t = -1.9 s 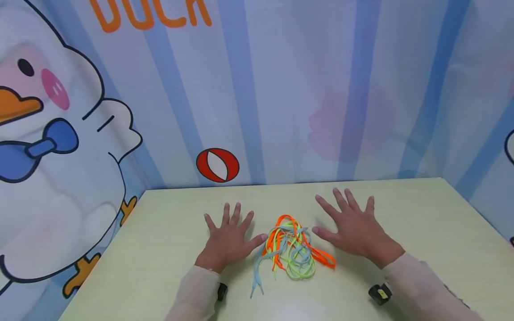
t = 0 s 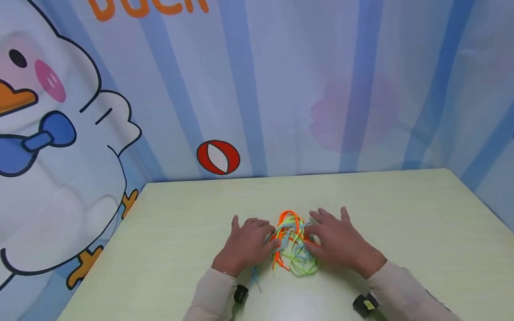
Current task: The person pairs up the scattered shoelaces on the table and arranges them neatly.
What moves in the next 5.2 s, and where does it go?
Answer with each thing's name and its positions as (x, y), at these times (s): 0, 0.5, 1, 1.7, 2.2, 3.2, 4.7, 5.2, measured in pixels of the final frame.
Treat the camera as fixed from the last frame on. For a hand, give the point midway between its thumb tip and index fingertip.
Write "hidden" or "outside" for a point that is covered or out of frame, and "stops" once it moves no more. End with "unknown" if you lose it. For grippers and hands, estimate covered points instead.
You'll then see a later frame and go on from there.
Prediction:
orange shoelace: (292, 215) (294, 220) (292, 221) (293, 225) (294, 225) (293, 217) (289, 206) (291, 203)
left hand: (274, 231) (275, 236) (281, 219) (289, 221) (289, 223) (275, 217) (240, 201) (238, 203)
right hand: (302, 234) (301, 229) (297, 228) (295, 225) (293, 224) (301, 212) (320, 205) (326, 199)

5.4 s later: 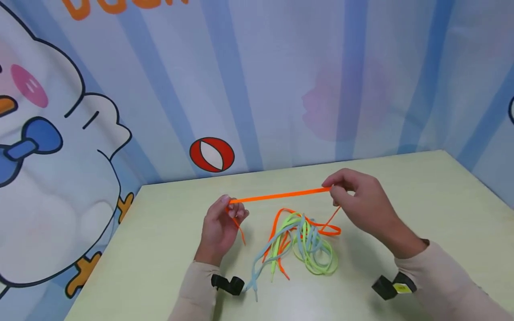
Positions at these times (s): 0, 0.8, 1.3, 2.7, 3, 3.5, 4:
orange shoelace: (291, 193) (291, 194) (292, 194) (292, 185) (292, 182) (294, 177) (293, 176)
left hand: (232, 199) (228, 200) (228, 199) (221, 193) (217, 190) (216, 187) (208, 186)
right hand: (324, 186) (324, 180) (326, 181) (337, 171) (341, 170) (346, 168) (354, 164)

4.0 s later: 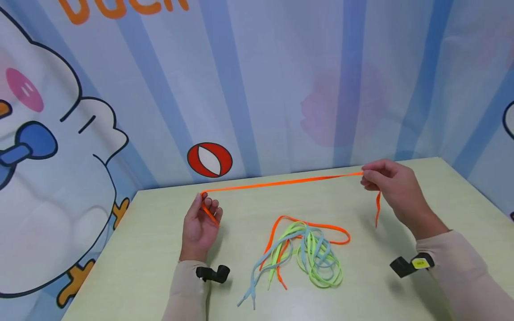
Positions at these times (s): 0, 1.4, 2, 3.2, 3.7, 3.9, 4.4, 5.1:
orange shoelace: (292, 182) (292, 185) (295, 183) (299, 197) (300, 200) (300, 200) (302, 203) (304, 203)
left hand: (206, 191) (200, 190) (203, 189) (208, 196) (207, 196) (207, 198) (198, 200) (198, 200)
right hand: (353, 170) (362, 173) (365, 172) (371, 177) (371, 177) (373, 178) (378, 179) (387, 180)

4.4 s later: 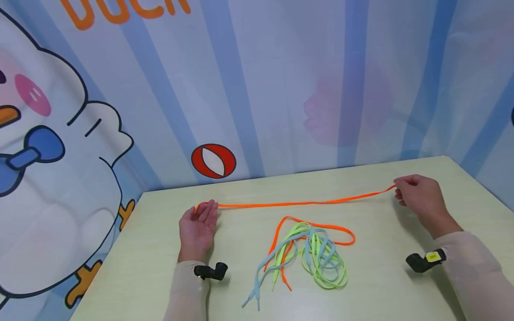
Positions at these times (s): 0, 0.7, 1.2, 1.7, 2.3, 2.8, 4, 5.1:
orange shoelace: (327, 226) (327, 226) (327, 226) (327, 226) (327, 226) (327, 226) (325, 229) (311, 204)
left hand: (203, 201) (203, 201) (211, 199) (224, 198) (244, 202) (260, 210) (274, 228) (266, 212)
right hand: (383, 179) (392, 179) (386, 181) (367, 186) (341, 199) (333, 216) (332, 228) (322, 205)

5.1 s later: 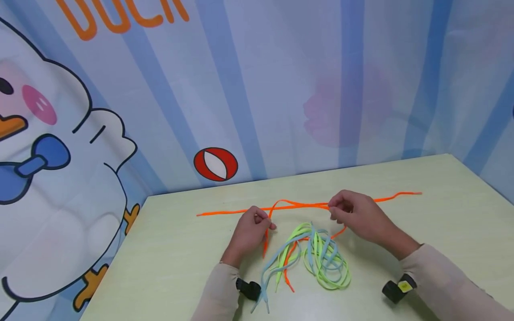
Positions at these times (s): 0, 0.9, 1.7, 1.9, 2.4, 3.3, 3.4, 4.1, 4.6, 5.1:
orange shoelace: (313, 205) (314, 201) (312, 201) (310, 201) (306, 199) (302, 192) stops
left hand: (268, 214) (269, 208) (263, 205) (259, 204) (250, 200) (230, 196) (230, 195) (231, 197) (226, 197) (221, 196)
right hand: (323, 206) (324, 199) (327, 194) (327, 195) (330, 192) (335, 185) (336, 184) (343, 180) (351, 175) (355, 175)

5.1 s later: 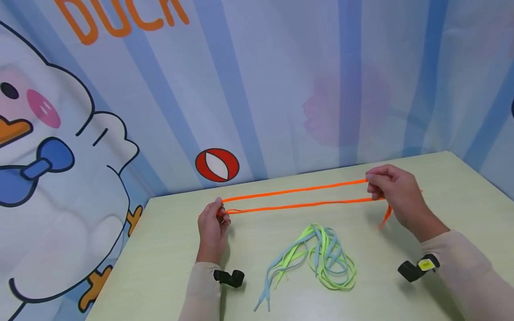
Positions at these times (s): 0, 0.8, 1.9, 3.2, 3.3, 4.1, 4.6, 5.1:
orange shoelace: (303, 189) (302, 187) (304, 191) (307, 199) (307, 199) (305, 203) stops
left hand: (224, 197) (219, 195) (225, 198) (224, 207) (224, 207) (219, 213) (218, 212) (214, 213)
right hand: (356, 173) (364, 173) (366, 175) (375, 184) (376, 184) (378, 190) stops

